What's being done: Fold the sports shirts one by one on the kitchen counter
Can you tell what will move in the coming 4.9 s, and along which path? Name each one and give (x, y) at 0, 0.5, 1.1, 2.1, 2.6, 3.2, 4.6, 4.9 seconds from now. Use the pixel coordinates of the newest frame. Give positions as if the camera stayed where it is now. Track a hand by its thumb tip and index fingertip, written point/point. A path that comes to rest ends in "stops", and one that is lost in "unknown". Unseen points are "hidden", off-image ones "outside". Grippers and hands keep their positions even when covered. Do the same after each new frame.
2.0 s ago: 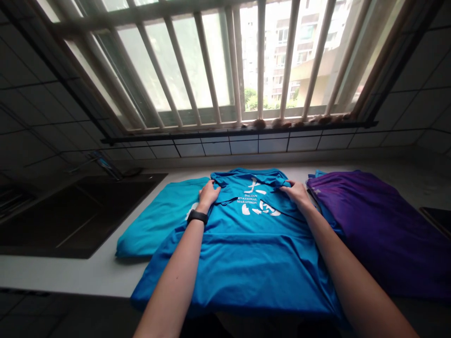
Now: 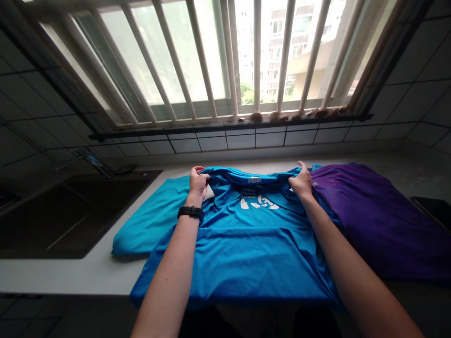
blue marathon T-shirt with white print: (250, 232) (251, 234) (244, 254) (250, 258) (250, 254) (255, 249) stops
right hand: (291, 178)/(294, 162) (284, 183)/(285, 183) (317, 213)/(319, 224) (347, 322)/(333, 323) (311, 248)/(315, 232) (300, 199)/(289, 193) (304, 291)/(300, 297) (304, 304)/(299, 306)

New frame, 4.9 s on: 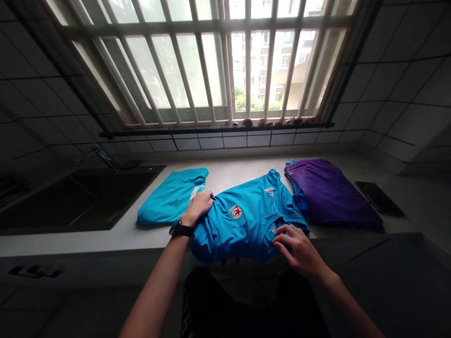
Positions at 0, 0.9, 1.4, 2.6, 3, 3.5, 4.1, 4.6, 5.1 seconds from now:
blue marathon T-shirt with white print: (248, 218) (248, 208) (247, 206) (249, 210) (248, 215) (250, 206) stops
left hand: (210, 198)/(214, 200) (217, 204)/(215, 202) (218, 207)/(224, 207) (210, 244)/(229, 239) (217, 248)/(222, 243) (224, 188)/(216, 182) (216, 184)/(216, 176) (230, 194)/(231, 187) (237, 201)/(238, 190)
right hand: (277, 243)/(274, 246) (245, 169)/(244, 162) (261, 217)/(260, 222) (282, 248)/(267, 240) (275, 249)/(271, 252) (268, 187)/(269, 189) (274, 186)/(270, 182) (269, 189)/(271, 184) (256, 200)/(253, 190)

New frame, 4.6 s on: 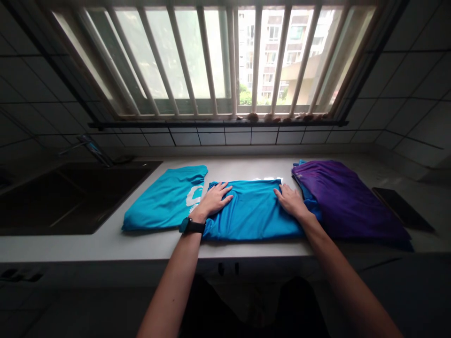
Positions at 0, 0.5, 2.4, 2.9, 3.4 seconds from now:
left hand: (231, 197)/(233, 188) (239, 204)/(240, 191) unknown
right hand: (274, 192)/(276, 186) (260, 204)/(256, 192) (273, 190)/(279, 183) (261, 188)/(264, 187) (257, 191)/(263, 191)

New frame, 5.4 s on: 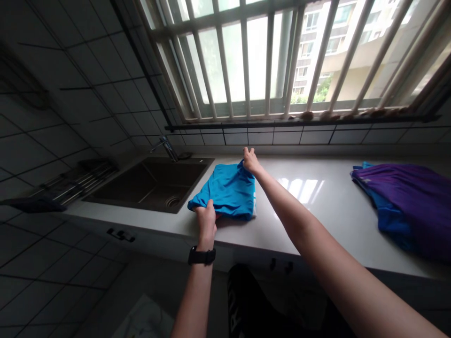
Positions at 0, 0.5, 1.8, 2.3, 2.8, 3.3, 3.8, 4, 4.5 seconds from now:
purple sports shirt with pink pattern: (417, 205) (417, 205) (417, 205) (417, 205) (417, 205) (417, 205) (442, 207) (398, 168) (303, 185)
left hand: (210, 197)/(203, 194) (221, 198)/(222, 183) (226, 197)/(227, 191) (237, 182)/(236, 181) (291, 176)/(287, 175) (293, 187)/(293, 172) (295, 186)/(296, 171) (296, 187)/(296, 171) (293, 182)/(293, 171)
right hand: (247, 160)/(242, 150) (225, 213)/(219, 201) (269, 191)/(262, 187) (300, 190)/(290, 191) (312, 171)/(308, 184) (328, 176)/(328, 170) (390, 165)/(391, 171) (413, 118)/(423, 130) (334, 153)/(334, 165)

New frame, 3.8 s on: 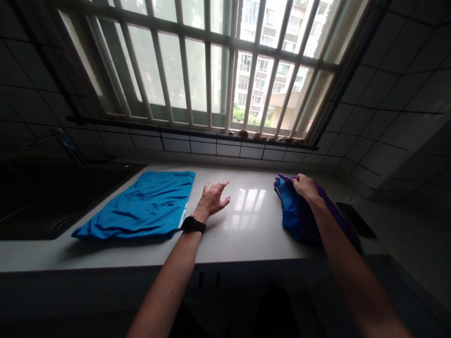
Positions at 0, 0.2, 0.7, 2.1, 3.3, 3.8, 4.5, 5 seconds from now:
purple sports shirt with pink pattern: (321, 208) (297, 181) (238, 196) (238, 198) (237, 201) (235, 205) (239, 201) (236, 206)
left hand: (227, 197)/(229, 182) (228, 198)/(230, 183) (224, 193)/(226, 183) (197, 174)/(191, 167) (202, 192)/(200, 184) (229, 205)/(227, 198) (215, 191)/(217, 192) (221, 196)/(222, 196)
right hand: (292, 180)/(293, 184) (296, 148)/(301, 156) (256, 169)/(258, 178) (272, 179)/(271, 175) (273, 177)/(267, 176) (242, 203)/(238, 201) (280, 170)/(272, 180) (255, 195)/(261, 194)

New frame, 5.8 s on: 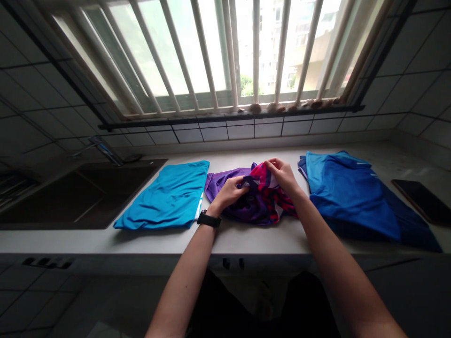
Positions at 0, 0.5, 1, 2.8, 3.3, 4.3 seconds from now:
purple sports shirt with pink pattern: (252, 195) (252, 182) (259, 186) (256, 181) (258, 181) (256, 184)
left hand: (251, 187)/(252, 186) (227, 164)/(226, 169) (228, 174)/(218, 168) (229, 164)/(223, 169) (235, 177)/(231, 173) (225, 165)/(224, 171)
right hand: (262, 162)/(263, 166) (271, 169)/(268, 167) (298, 159)/(294, 157) (282, 152)/(276, 160) (281, 157)/(284, 157) (280, 159)/(290, 161)

